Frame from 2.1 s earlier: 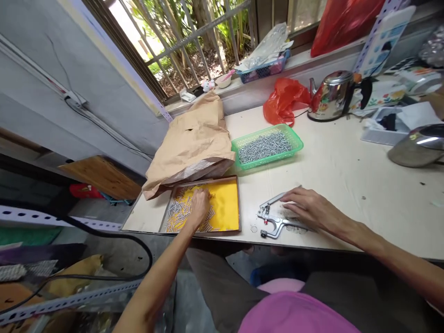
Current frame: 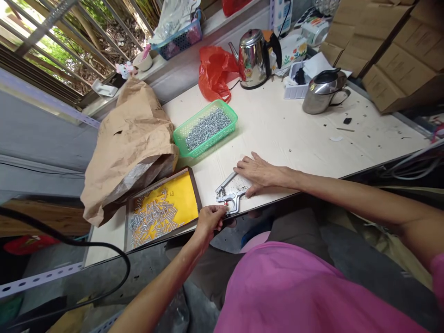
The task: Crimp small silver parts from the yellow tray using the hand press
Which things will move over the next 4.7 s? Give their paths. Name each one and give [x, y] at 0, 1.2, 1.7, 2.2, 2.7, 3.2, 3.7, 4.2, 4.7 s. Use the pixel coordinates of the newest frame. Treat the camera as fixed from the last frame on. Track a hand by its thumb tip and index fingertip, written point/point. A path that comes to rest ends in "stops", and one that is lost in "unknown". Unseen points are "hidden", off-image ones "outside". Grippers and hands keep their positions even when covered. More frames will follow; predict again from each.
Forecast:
silver hand press pliers: [232, 195] [245, 187] [229, 194] [228, 186] [224, 208] [224, 203] [229, 200] stops
left hand: [230, 204]/[225, 214] [247, 190]/[242, 189] [263, 208]/[260, 191] [270, 235]/[268, 219] [161, 201]/[164, 202] [160, 199]/[164, 200] [222, 208]/[221, 211] [227, 208]/[224, 214] [227, 207]/[223, 214]
right hand: [245, 196]/[238, 175] [250, 186]/[252, 186] [246, 170]/[248, 169] [223, 213]/[226, 212] [189, 152]/[186, 150] [234, 190]/[232, 188] [246, 200]/[244, 196] [248, 198]/[244, 197] [241, 170]/[236, 169]

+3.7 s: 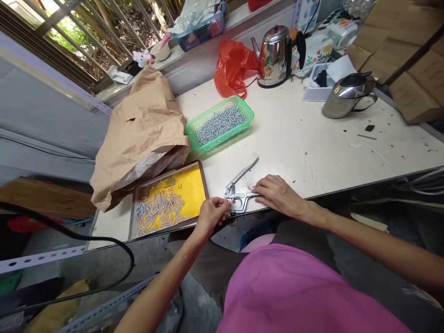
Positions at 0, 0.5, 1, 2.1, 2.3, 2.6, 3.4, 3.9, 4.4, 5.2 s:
silver hand press pliers: [241, 196] [242, 195] [242, 196] [243, 193] [243, 193] [244, 192] [254, 183] [254, 182] [241, 194] [239, 203]
left hand: [232, 204]/[230, 207] [236, 205]/[232, 211] [236, 204]/[231, 210] [238, 205]/[232, 209] [238, 204]/[231, 209] [238, 203]/[230, 211] [255, 190]/[253, 180] [256, 190]/[255, 178] [281, 212]/[275, 191] [175, 200]/[180, 202]
right hand: [257, 198]/[254, 194] [258, 197]/[255, 196] [253, 168]/[248, 166] [257, 195]/[248, 170] [258, 194]/[251, 173] [259, 194]/[254, 175] [261, 186]/[260, 180] [259, 185]/[258, 177] [245, 171]/[243, 171] [210, 139]/[205, 134]

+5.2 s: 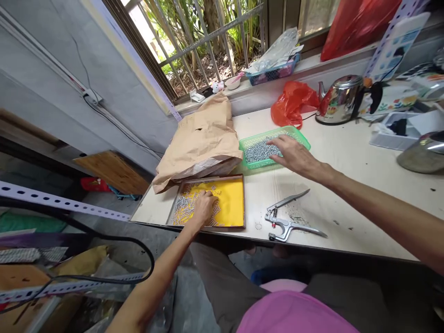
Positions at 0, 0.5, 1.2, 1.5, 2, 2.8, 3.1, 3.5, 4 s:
silver hand press pliers: [285, 224] [286, 221] [293, 216] [292, 216] [292, 216] [304, 211] [304, 210] [286, 208] [284, 227]
small silver part: hidden [229, 204] [280, 224] [281, 224] [281, 224] hidden hidden hidden hidden
left hand: [215, 201]/[218, 203] [230, 204]/[230, 207] [284, 224]/[278, 229] [286, 227]/[278, 232] [284, 226]/[276, 232] [299, 219]/[302, 204] [301, 213]/[299, 209] [309, 232]/[313, 217] [336, 274]/[334, 245]
right hand: [270, 156]/[266, 151] [297, 219]/[293, 215] [308, 218]/[310, 223] [308, 219]/[310, 223] [305, 223]/[297, 194] [308, 220]/[307, 207] [304, 212]/[306, 213] [308, 209]/[306, 200] [278, 215]/[278, 215]

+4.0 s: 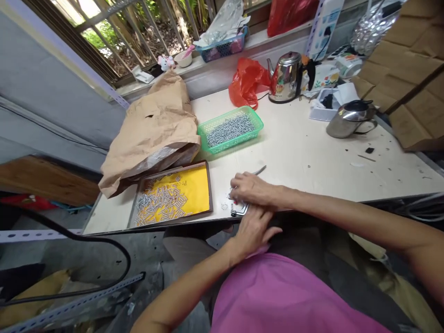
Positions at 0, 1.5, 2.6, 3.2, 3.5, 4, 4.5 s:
silver hand press pliers: [242, 206] [242, 201] [250, 194] [251, 195] [250, 195] [250, 192] [260, 185]
left hand: [283, 234]/[281, 212] [191, 200]/[190, 205] [243, 200]/[240, 205] [249, 202]/[241, 210] [248, 203]/[241, 210] [248, 200]/[244, 198] [261, 194]/[257, 182]
right hand: [238, 196]/[239, 196] [253, 203]/[251, 203] [261, 194]/[260, 193] [261, 194]/[260, 193] [261, 195]/[252, 170] [260, 193]/[261, 181] [269, 189]/[267, 183]

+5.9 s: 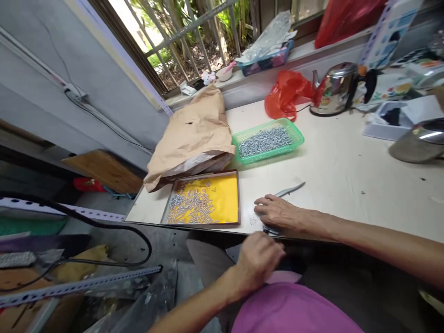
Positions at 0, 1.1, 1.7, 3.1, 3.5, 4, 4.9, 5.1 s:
silver hand press pliers: [279, 198] [279, 210] [282, 210] [296, 205] [295, 205] [273, 205] [273, 215] [273, 215]
small silver part: hidden [260, 210] [272, 217] hidden hidden hidden hidden hidden
left hand: [277, 249]/[281, 245] [262, 211]/[258, 214] [277, 219]/[270, 224] [293, 216]/[294, 199] [295, 208]/[294, 204] [305, 229]/[308, 217] [207, 186]/[206, 191] [205, 186]/[206, 189]
right hand: [265, 226]/[269, 226] [297, 216]/[300, 219] [301, 212]/[304, 217] [304, 217]/[304, 203] [300, 208]/[303, 204] [293, 185]/[292, 185] [267, 145]/[266, 132] [275, 180]/[269, 171]

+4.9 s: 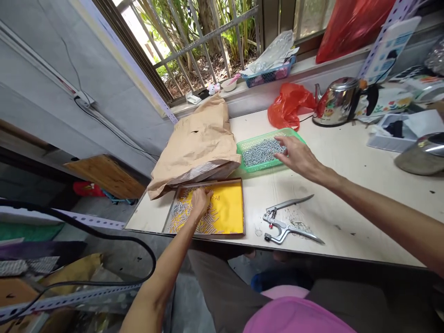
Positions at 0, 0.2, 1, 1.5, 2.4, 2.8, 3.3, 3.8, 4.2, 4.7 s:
silver hand press pliers: [282, 227] [282, 227] [285, 221] [285, 225] [286, 224] [286, 223] [302, 218] [302, 214] [281, 217] [283, 209]
left hand: [212, 194]/[210, 198] [210, 194]/[211, 197] [276, 228]/[268, 234] [278, 233]/[269, 236] [279, 234]/[270, 237] [279, 232]/[270, 238] [298, 228]/[303, 207] [300, 218]/[299, 210] [320, 248]/[320, 230] [295, 265]/[298, 258]
right hand: [275, 154]/[273, 141] [283, 190]/[277, 180] [307, 231]/[307, 233] [306, 238]/[305, 233] [307, 235]/[296, 198] [306, 230]/[303, 209] [312, 233]/[307, 213] [306, 214]/[306, 211] [307, 196]/[306, 196] [270, 232]/[272, 232]

